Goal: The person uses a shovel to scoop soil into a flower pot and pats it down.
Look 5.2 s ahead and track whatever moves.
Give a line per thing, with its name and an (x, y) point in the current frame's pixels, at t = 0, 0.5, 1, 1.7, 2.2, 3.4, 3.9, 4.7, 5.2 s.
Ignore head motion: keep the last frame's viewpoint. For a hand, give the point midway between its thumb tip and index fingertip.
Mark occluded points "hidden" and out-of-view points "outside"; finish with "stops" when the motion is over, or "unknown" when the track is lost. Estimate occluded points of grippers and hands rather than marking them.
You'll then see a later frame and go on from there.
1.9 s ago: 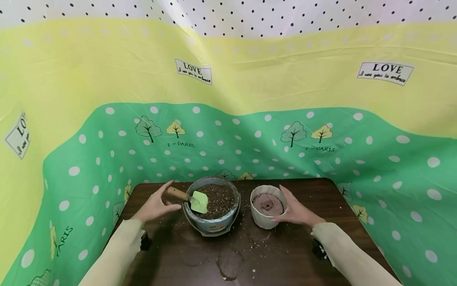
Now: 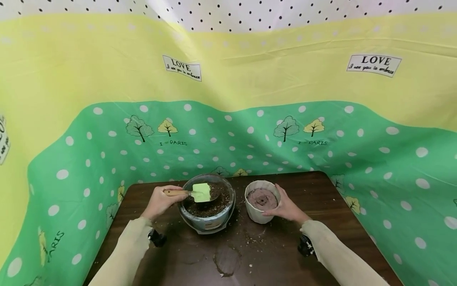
small green shovel with wooden handle: (191, 193) (210, 187) (237, 189) (251, 193) (249, 189) (194, 176) (187, 184) (196, 195) (195, 194)
left hand: (191, 193) (210, 187) (238, 188) (254, 193) (253, 189) (194, 178) (188, 186) (197, 195) (196, 194)

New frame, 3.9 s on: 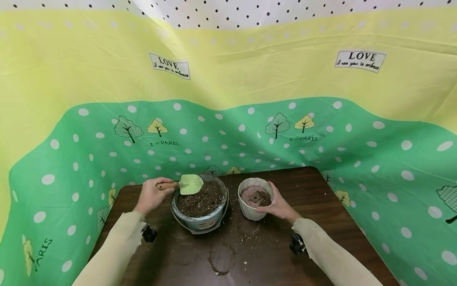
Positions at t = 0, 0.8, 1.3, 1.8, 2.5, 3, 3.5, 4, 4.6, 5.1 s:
small green shovel with wooden handle: (179, 184) (189, 195) (188, 194) (189, 189) (216, 183) (232, 185) (237, 186) (237, 186) (225, 180) (191, 174)
left hand: (180, 187) (190, 195) (188, 194) (189, 188) (216, 183) (234, 183) (241, 185) (242, 187) (228, 181) (192, 176)

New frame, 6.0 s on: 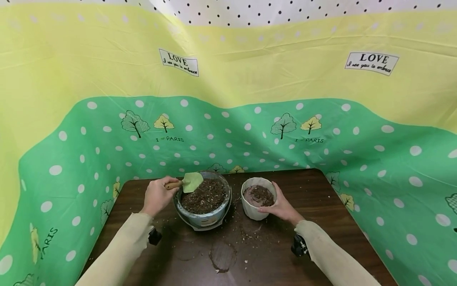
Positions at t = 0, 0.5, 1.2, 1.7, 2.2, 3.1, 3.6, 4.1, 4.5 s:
small green shovel with wooden handle: (183, 184) (189, 192) (190, 192) (188, 188) (199, 182) (236, 185) (244, 187) stops
left hand: (185, 186) (190, 193) (190, 192) (188, 187) (199, 182) (237, 184) (248, 186) stops

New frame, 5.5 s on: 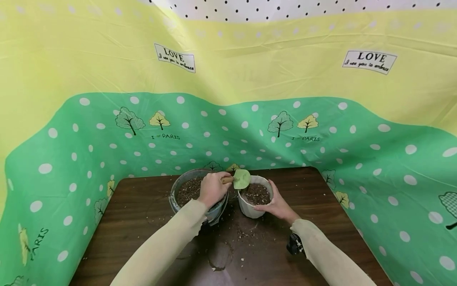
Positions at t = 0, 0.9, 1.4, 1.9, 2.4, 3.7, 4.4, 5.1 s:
small green shovel with wooden handle: (234, 179) (195, 172) (172, 176) (170, 180) (182, 188) (186, 183) (221, 173) (245, 178)
small white flower pot: (255, 197) (270, 195) stops
left hand: (238, 180) (196, 173) (174, 178) (170, 182) (184, 188) (186, 183) (222, 173) (249, 177)
right hand: (271, 193) (287, 192) stops

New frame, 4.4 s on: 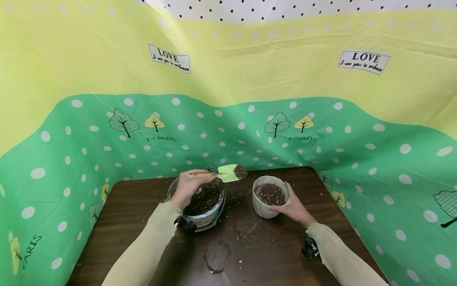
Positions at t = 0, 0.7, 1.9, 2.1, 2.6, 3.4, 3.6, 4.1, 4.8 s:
small green shovel with wooden handle: (218, 175) (242, 179) (229, 173) (214, 172) (182, 172) (175, 184) (172, 183) (179, 192) (183, 197)
left hand: (219, 175) (246, 179) (231, 175) (216, 172) (183, 174) (176, 186) (174, 185) (179, 193) (183, 198)

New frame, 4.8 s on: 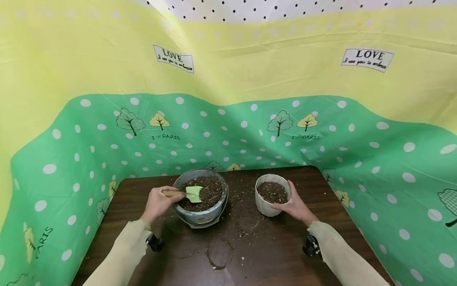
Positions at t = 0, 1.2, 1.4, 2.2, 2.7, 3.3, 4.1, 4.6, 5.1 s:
small green shovel with wooden handle: (186, 194) (207, 176) (219, 175) (254, 183) (264, 184) (259, 187) (259, 185) (234, 172) (196, 167)
left hand: (187, 195) (207, 177) (219, 175) (257, 182) (267, 184) (262, 188) (264, 186) (237, 173) (197, 167)

